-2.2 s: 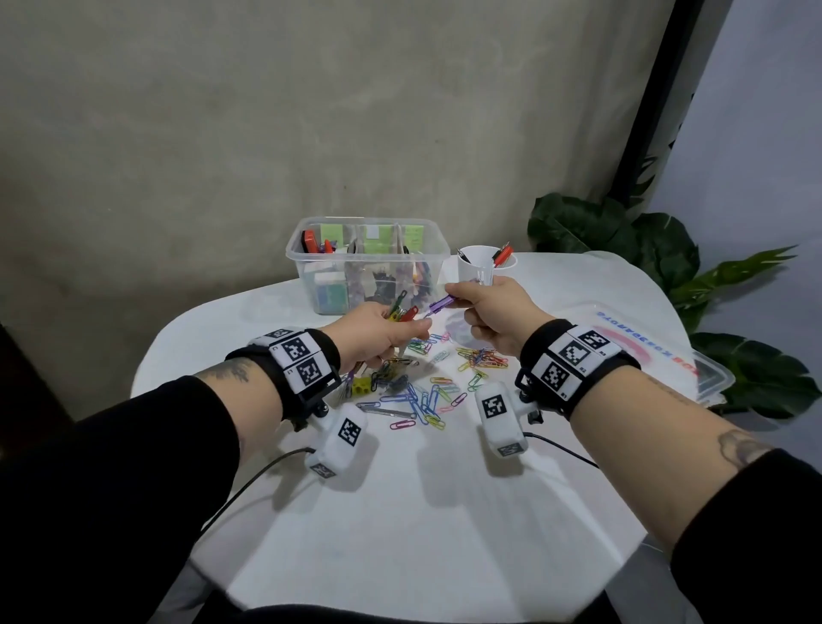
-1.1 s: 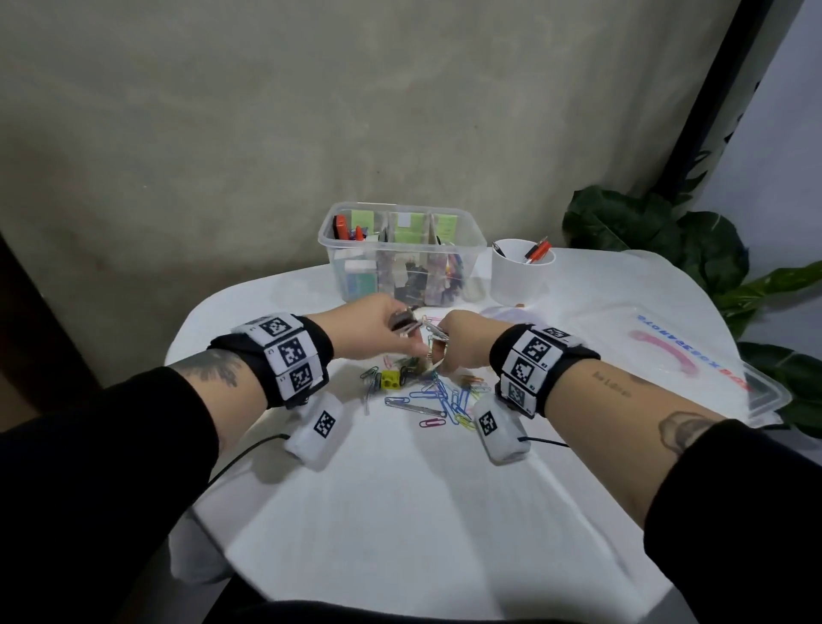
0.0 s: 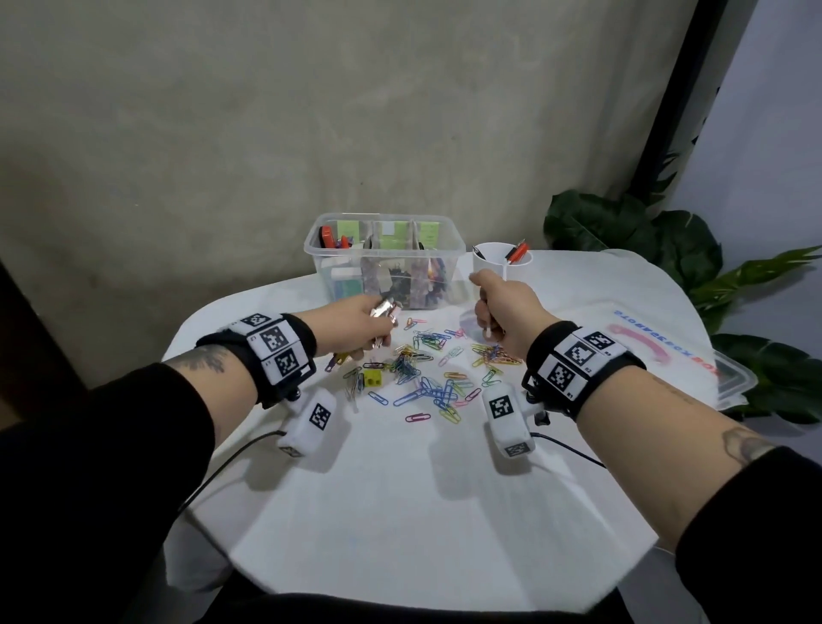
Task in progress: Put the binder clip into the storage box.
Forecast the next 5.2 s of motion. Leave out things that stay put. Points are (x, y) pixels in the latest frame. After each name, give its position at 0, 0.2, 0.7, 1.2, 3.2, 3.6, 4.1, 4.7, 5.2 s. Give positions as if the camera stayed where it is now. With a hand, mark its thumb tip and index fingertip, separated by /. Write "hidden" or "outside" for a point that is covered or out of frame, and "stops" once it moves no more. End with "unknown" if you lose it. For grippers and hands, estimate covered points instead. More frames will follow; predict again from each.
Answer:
bunch of assorted binder clips: (383, 310) (363, 286) (364, 342) (420, 330) (392, 315) (381, 303) (391, 291) (385, 228) (399, 248)
small bunch of white and silver clips: (489, 322) (476, 281) (411, 346) (536, 324) hidden hidden hidden hidden hidden
left hand: (390, 324)/(395, 327) (377, 299)/(377, 311) (381, 382)/(368, 362) (443, 368)/(436, 349) (396, 255)/(410, 280) (393, 282)/(400, 288) (405, 268)/(416, 274) (406, 202)/(405, 209) (415, 254)/(415, 256)
right hand: (475, 279)/(487, 297) (445, 275)/(465, 305) (408, 383)/(408, 371) (520, 369)/(543, 357) (395, 295)/(384, 298) (366, 312)/(374, 284) (377, 321)/(377, 257) (396, 224)/(410, 220) (416, 251)/(436, 268)

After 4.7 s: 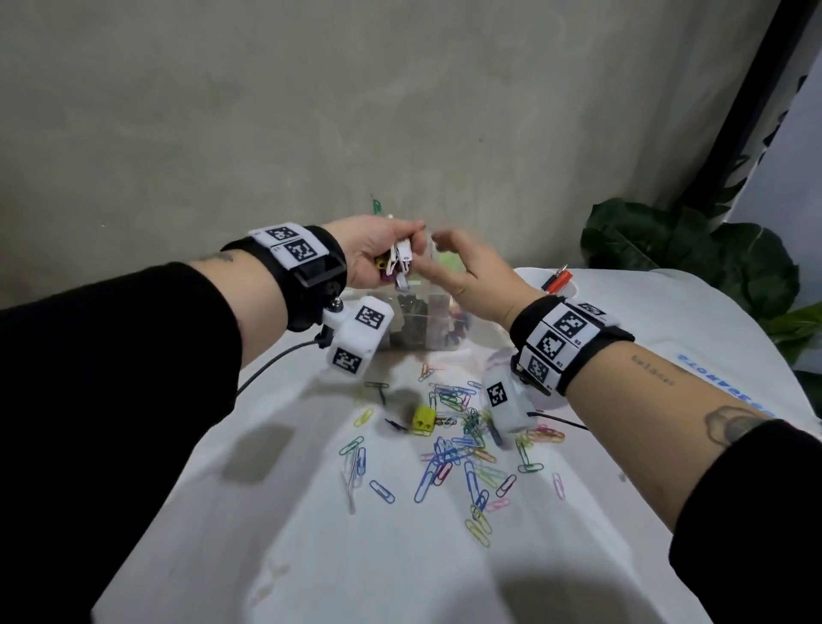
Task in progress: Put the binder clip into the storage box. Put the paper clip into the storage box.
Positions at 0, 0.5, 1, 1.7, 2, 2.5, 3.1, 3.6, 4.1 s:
bunch of assorted binder clips: (396, 260) (414, 278) (418, 284) (420, 281) hidden hidden hidden hidden hidden
bunch of colorful paper clips: (460, 437) (460, 437) (460, 437) (460, 437) (460, 437) (460, 437) (460, 437) (448, 428) (431, 434)
left hand: (423, 228)/(422, 237) (433, 285)/(433, 288) (422, 274)/(422, 284) (431, 272)/(433, 294) (429, 300)/(430, 305) (422, 259)/(402, 267) (433, 440)/(440, 407) (357, 413)/(345, 400) (363, 411)/(365, 399)
right hand: (410, 259)/(428, 248) (434, 288)/(460, 308) (434, 289)/(457, 308) (432, 290)/(455, 310) (428, 291)/(454, 309) (434, 288)/(441, 289) (534, 412)/(535, 417) (454, 385)/(446, 375) (415, 392)/(408, 373)

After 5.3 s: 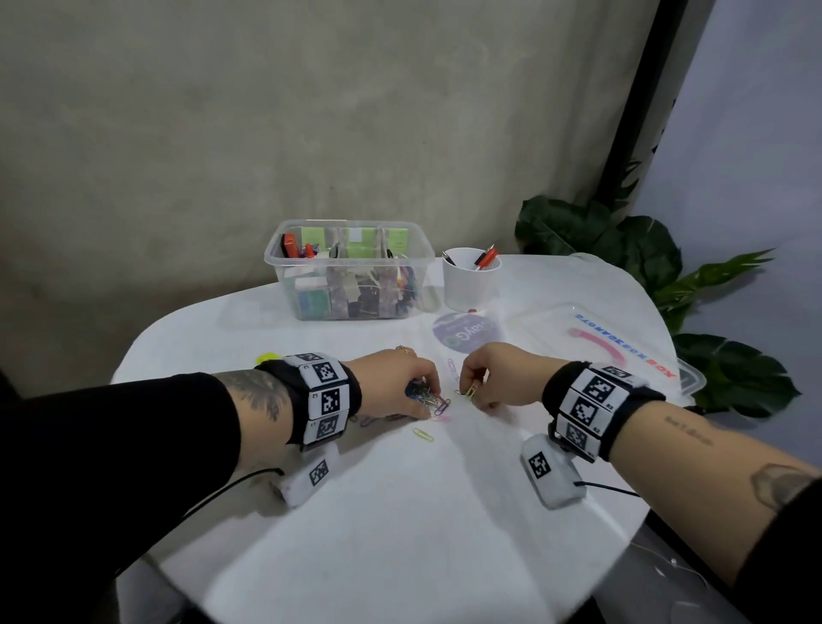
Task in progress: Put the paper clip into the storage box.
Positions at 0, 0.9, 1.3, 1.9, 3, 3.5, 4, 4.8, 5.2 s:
bunch of colorful paper clips: (428, 395) (385, 380) (376, 275) (365, 249) hidden hidden hidden hidden hidden
left hand: (431, 415)/(435, 392) (387, 417)/(383, 388) (363, 296)/(376, 288) (370, 212)/(368, 241) (404, 376)/(383, 333) (393, 379)/(406, 386) (398, 343)/(412, 359) (458, 372)/(447, 365) (453, 351)/(452, 362)
right hand: (486, 404)/(471, 397) (395, 401)/(381, 381) (377, 289)/(370, 274) (362, 224)/(358, 229) (459, 347)/(428, 351) (477, 391)/(469, 388) (498, 347)/(486, 347) (462, 390)/(478, 384) (482, 384)/(499, 390)

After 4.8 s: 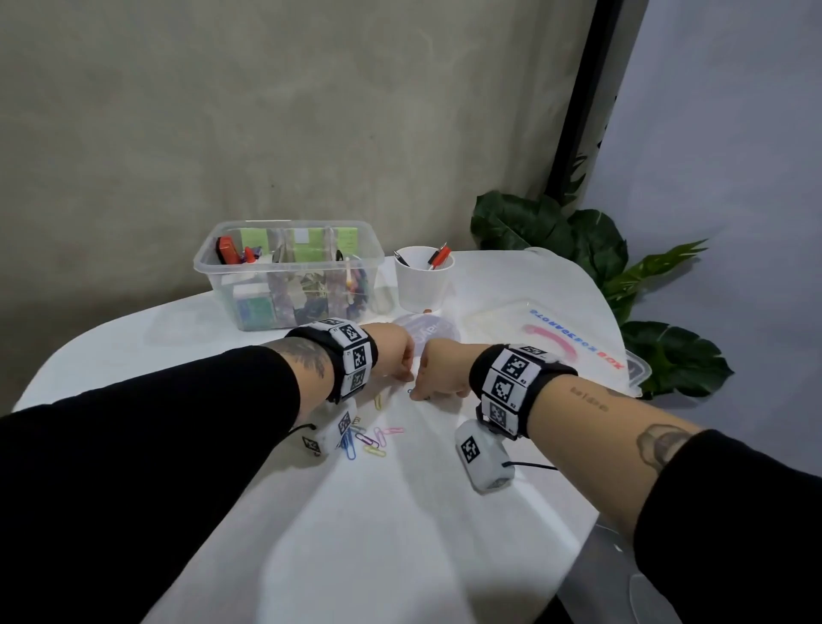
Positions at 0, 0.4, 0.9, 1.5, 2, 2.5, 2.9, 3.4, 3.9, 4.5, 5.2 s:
bunch of colorful paper clips: (357, 437) (357, 437) (357, 437) (357, 437) (357, 437) (357, 437) (357, 437) (343, 423) (340, 385) (309, 229) hidden
left hand: (413, 377)/(401, 370) (406, 357)/(406, 367) (432, 351)/(447, 352) (480, 383)/(466, 381) (478, 376)/(467, 383) (346, 330)/(336, 341) (316, 440)/(313, 393) (334, 451)/(326, 416) (329, 396)/(316, 400) (287, 228)/(288, 235) (316, 294)/(312, 275)
right hand: (416, 396)/(433, 389) (436, 389)/(454, 394) (523, 328)/(542, 337) (503, 394)/(531, 390) (521, 363)/(517, 360) (381, 384)/(386, 378) (351, 402)/(356, 401) (341, 464)/(339, 416) (345, 414)/(337, 390) (310, 241)/(304, 229) (328, 276)/(331, 271)

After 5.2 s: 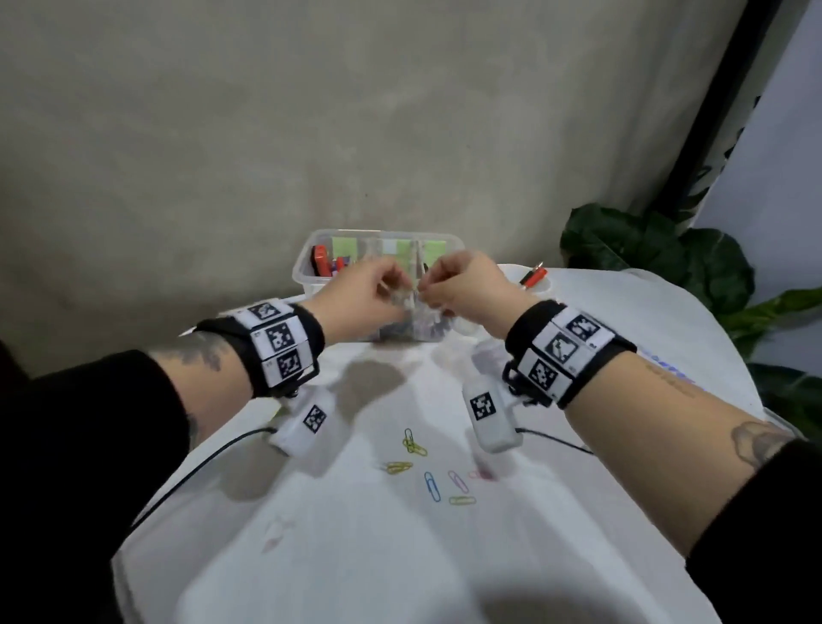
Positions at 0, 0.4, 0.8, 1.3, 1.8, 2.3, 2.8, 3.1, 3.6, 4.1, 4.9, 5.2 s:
small bunch of paper clips: (426, 471) (426, 471) (418, 462) (429, 413) hidden hidden hidden (393, 435) (418, 403) hidden hidden hidden
left hand: (410, 315)/(408, 295) (405, 487)/(421, 444) (417, 470)/(407, 458) (426, 391)/(439, 405) (425, 458)/(384, 458) (416, 478)/(369, 470) (402, 470)/(377, 481) (389, 421)/(395, 427) (416, 360)/(436, 372) (385, 236)/(389, 230) (348, 330)/(340, 338) (295, 394)/(284, 387)
right hand: (424, 297)/(429, 293) (424, 508)/(441, 468) (441, 489)/(441, 477) (493, 424)/(490, 419) (471, 481)/(497, 471) (503, 444)/(506, 440) (461, 512)/(487, 510) (473, 458)/(481, 462) (436, 354)/(414, 355) (450, 290)/(427, 279) (430, 297)/(425, 285) (426, 301)/(425, 287)

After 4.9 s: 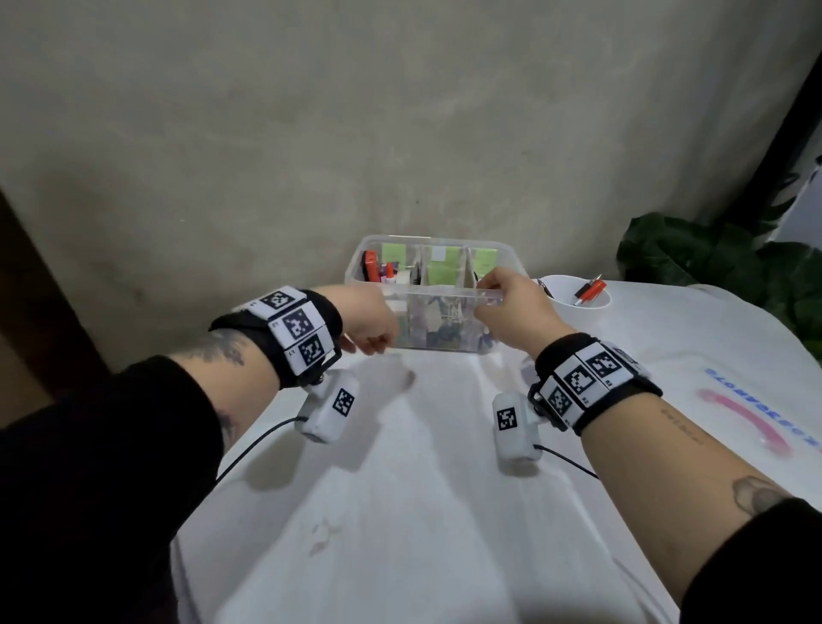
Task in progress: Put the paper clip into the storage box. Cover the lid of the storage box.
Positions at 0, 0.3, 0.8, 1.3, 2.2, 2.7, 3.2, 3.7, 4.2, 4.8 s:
clear storage box lid with pink handle: (749, 419) (749, 419) (749, 419) (749, 419) (749, 419) (753, 429) (776, 324) (539, 179) (442, 231) (438, 262)
small yellow sharpener: (332, 395) (331, 396) (390, 244) hidden hidden hidden hidden hidden hidden hidden
left hand: (398, 337)/(390, 344) (342, 398)/(332, 390) (412, 257)/(404, 248) (399, 273)/(410, 283) (674, 376)/(662, 354) (662, 379)/(642, 377) (662, 260)/(654, 274) (443, 125)/(415, 156) (354, 245)/(340, 242) (368, 255)/(355, 266)
right hand: (482, 307)/(477, 295) (477, 311)/(477, 297) (481, 306)/(482, 294) (480, 308)/(484, 294) (742, 398)/(746, 392) outside outside (678, 183)/(671, 200) (523, 234)/(542, 246) (512, 261)/(528, 277)

